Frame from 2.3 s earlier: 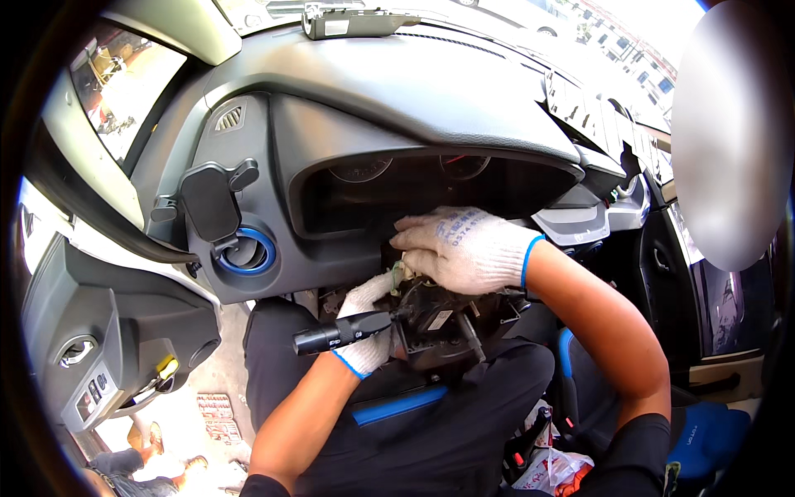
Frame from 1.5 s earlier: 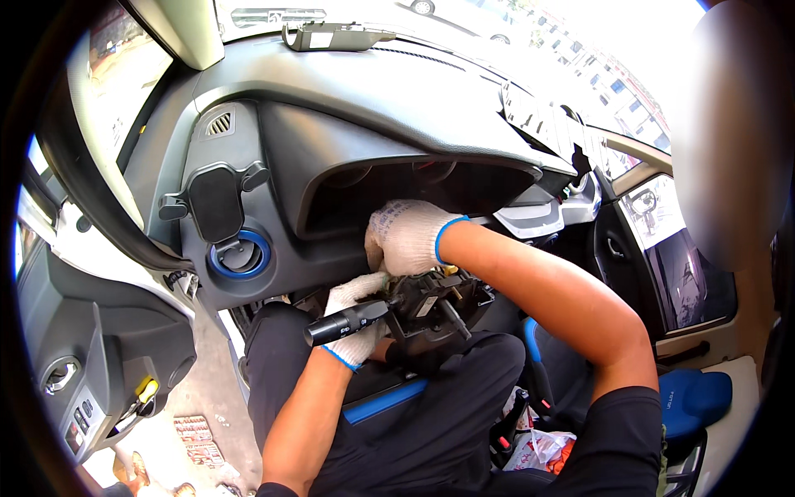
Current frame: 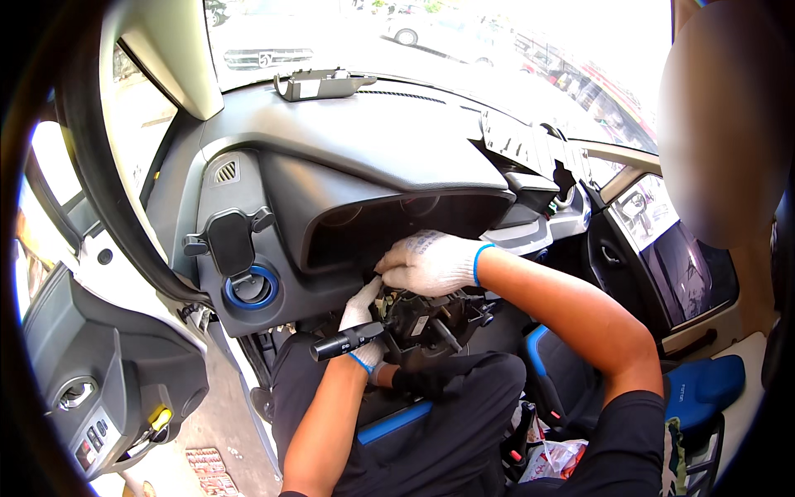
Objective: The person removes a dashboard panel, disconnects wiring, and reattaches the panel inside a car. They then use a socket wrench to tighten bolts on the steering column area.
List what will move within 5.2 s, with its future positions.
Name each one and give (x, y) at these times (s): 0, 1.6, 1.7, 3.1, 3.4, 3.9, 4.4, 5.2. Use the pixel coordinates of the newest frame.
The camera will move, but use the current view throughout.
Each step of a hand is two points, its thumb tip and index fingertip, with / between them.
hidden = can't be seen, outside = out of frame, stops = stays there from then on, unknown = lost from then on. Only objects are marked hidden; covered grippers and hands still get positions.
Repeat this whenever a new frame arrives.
dark grey upper steering column cover: (323, 86) (503, 123) (539, 149) (418, 292) (417, 279) (403, 296) (412, 307) (433, 285)
dark grey lower steering column cover: (422, 355) (416, 355) (417, 356) (424, 352) (425, 349) (423, 353) (424, 361) (404, 357)
left hand: (376, 281)/(393, 278) (374, 287)/(401, 282) (373, 287)/(400, 283) (364, 288)/(389, 273) (363, 290)/(389, 276) (367, 287)/(384, 279) (382, 275)/(399, 277) (387, 280)/(401, 288)
right hand: (391, 277)/(384, 270) (566, 128)/(557, 125) (589, 150)/(582, 146) (466, 299)/(442, 269) (459, 280)/(440, 258) (457, 308)/(422, 281) (459, 333)/(415, 281) (407, 367)/(405, 313)

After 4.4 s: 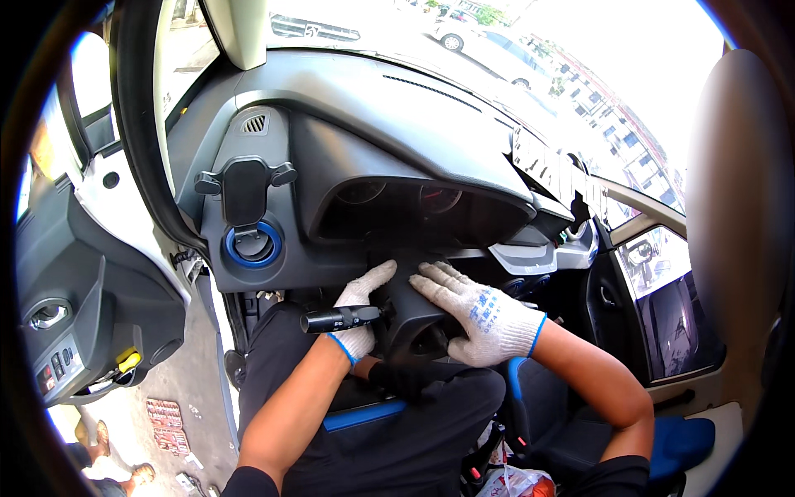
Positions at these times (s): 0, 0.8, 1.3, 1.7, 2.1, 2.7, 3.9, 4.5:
dark grey upper steering column cover: (412, 298) (438, 281) (372, 270) (364, 261) (365, 258) (380, 276) (437, 285) (404, 288)
dark grey lower steering column cover: (410, 357) (391, 348) (369, 342) (369, 326) (364, 310) (374, 313) (433, 355) (393, 345)
left hand: (386, 261)/(401, 267) (389, 267)/(401, 278) (314, 331)/(319, 299) (426, 277)/(426, 261) (432, 275)/(424, 256) (435, 282)/(425, 258) (326, 361)/(343, 357) (361, 271)/(399, 272)
right hand: (452, 336)/(419, 274) (392, 359)/(403, 303) (435, 331)/(414, 313) (413, 294)/(404, 269) (414, 291)/(396, 272) (425, 295)/(399, 273) (453, 346)/(484, 325) (422, 331)/(435, 301)

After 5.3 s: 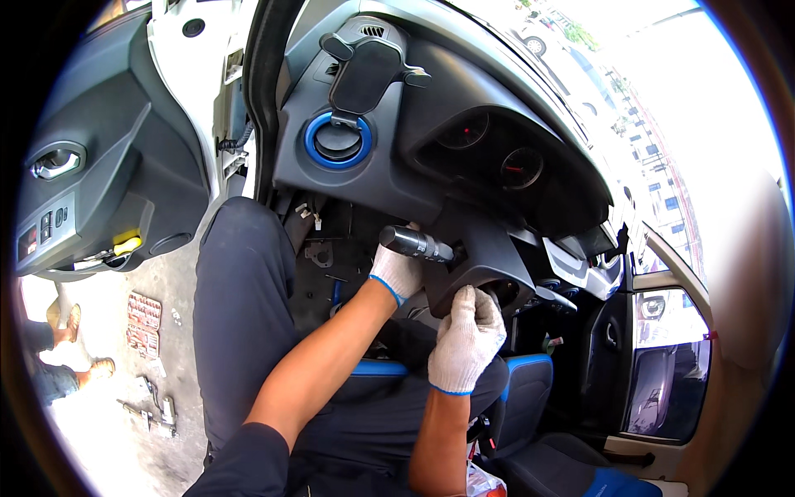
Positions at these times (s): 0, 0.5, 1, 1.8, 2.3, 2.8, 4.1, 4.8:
dark grey lower steering column cover: (440, 292) (413, 284) (470, 306) stops
left hand: (423, 255)/(423, 247) (404, 231)/(419, 230) (433, 336)/(482, 295) (441, 294)/(508, 254) (439, 301)/(508, 253) (441, 304)/(514, 257) (328, 290)/(349, 274) (348, 265)/(364, 245)
right hand: (468, 284)/(455, 287) (458, 284)/(444, 283) (475, 398)/(484, 394) (406, 405)/(430, 403) (403, 404)/(427, 403) (402, 405)/(427, 403) (412, 428)/(420, 426) (411, 351)/(419, 343)

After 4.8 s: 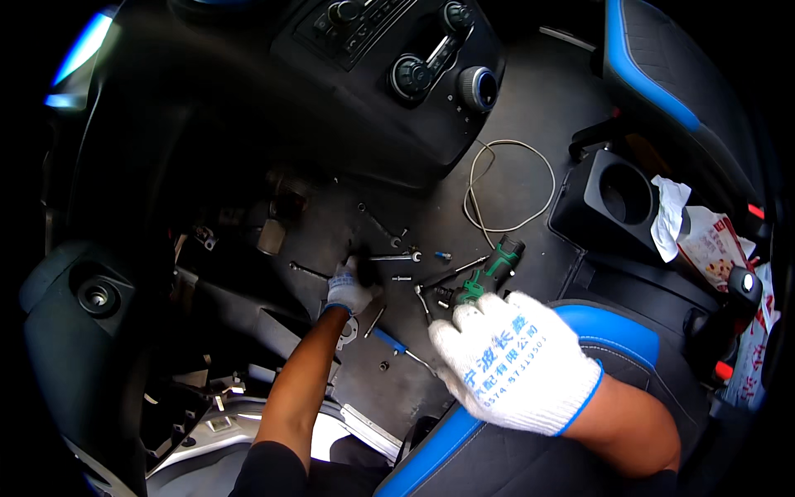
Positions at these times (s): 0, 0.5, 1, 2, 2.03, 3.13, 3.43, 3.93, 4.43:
black-handled screwdriver: (452, 272) (452, 272) (452, 272) (452, 272) (452, 272) (452, 272) (452, 272) (383, 290) (322, 304)
left hand: (376, 289)/(358, 256) (373, 289)/(365, 275) (368, 282)/(365, 272) (388, 254)/(374, 260) (387, 254)/(374, 260) (249, 357)/(252, 366) (270, 378)/(270, 370) (252, 328)/(259, 328) (226, 328)/(231, 340)
right hand: (459, 365)/(456, 332) (455, 374)/(450, 335) (457, 375)/(450, 337) (458, 357)/(452, 321) (463, 340)/(458, 305) (387, 307)/(389, 291) (407, 292)/(420, 276) (343, 269)/(373, 257) (318, 329)/(326, 319)

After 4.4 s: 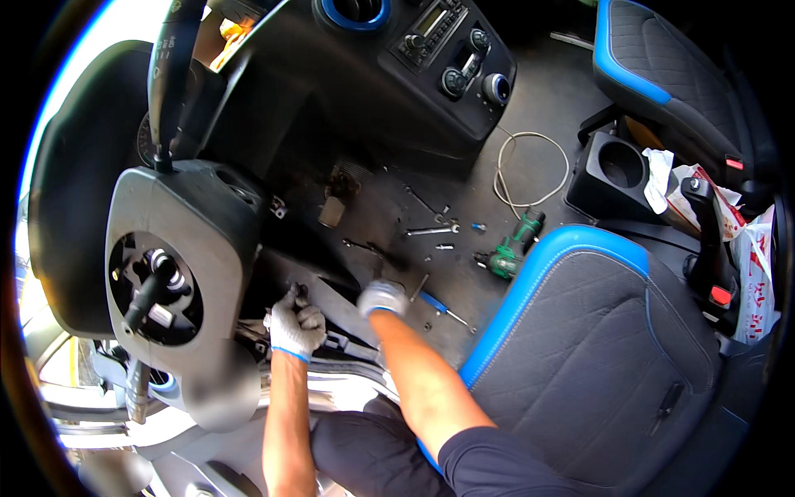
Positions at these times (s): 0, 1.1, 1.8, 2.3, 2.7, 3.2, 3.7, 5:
black-handled screwdriver: (376, 267) (354, 354) (418, 340) (408, 340) (396, 345) (390, 340) (355, 335) hidden
small metal screw: hidden hidden (291, 321) (294, 324) (284, 327) (268, 313) (258, 298) hidden
left hand: (292, 283)/(297, 291) (271, 288)/(277, 288) (254, 308)/(275, 297) (253, 317)/(278, 305) (244, 317)/(264, 310) (237, 306)/(259, 286) (241, 298)/(258, 283) (344, 293)/(349, 291)
right hand: (370, 294)/(377, 287) (372, 332)/(379, 314) (425, 349)/(424, 337) (422, 342)/(418, 337) (416, 347)/(409, 337) (390, 360)/(398, 333) (374, 346)/(377, 318) (402, 301)/(384, 287)

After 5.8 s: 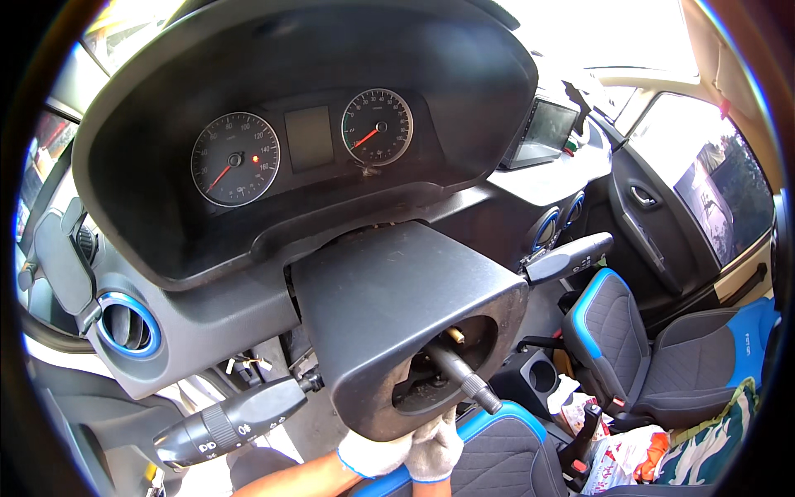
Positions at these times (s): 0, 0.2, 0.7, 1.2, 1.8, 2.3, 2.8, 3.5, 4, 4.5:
black-handled screwdriver: hidden hidden (463, 423) (433, 438) (507, 393) (558, 351) (562, 359) (491, 435) (494, 419) (470, 403)
left hand: (431, 405)/(435, 388) (400, 374)/(435, 384) (401, 367)/(437, 373) (430, 376)/(433, 335) (423, 378)/(442, 368) (364, 377)/(379, 386) (327, 366)/(358, 368) (409, 390)/(411, 376) (399, 368)/(402, 370) (378, 367)/(375, 366)
right hand: (437, 424)/(448, 397) (439, 424)/(445, 390) (479, 434)/(481, 422) (405, 427)/(426, 387) (469, 397)/(459, 373) (480, 389)/(465, 368) (466, 396)/(455, 374) (471, 417)/(475, 405) (484, 412)/(491, 405) (502, 405)/(494, 400)

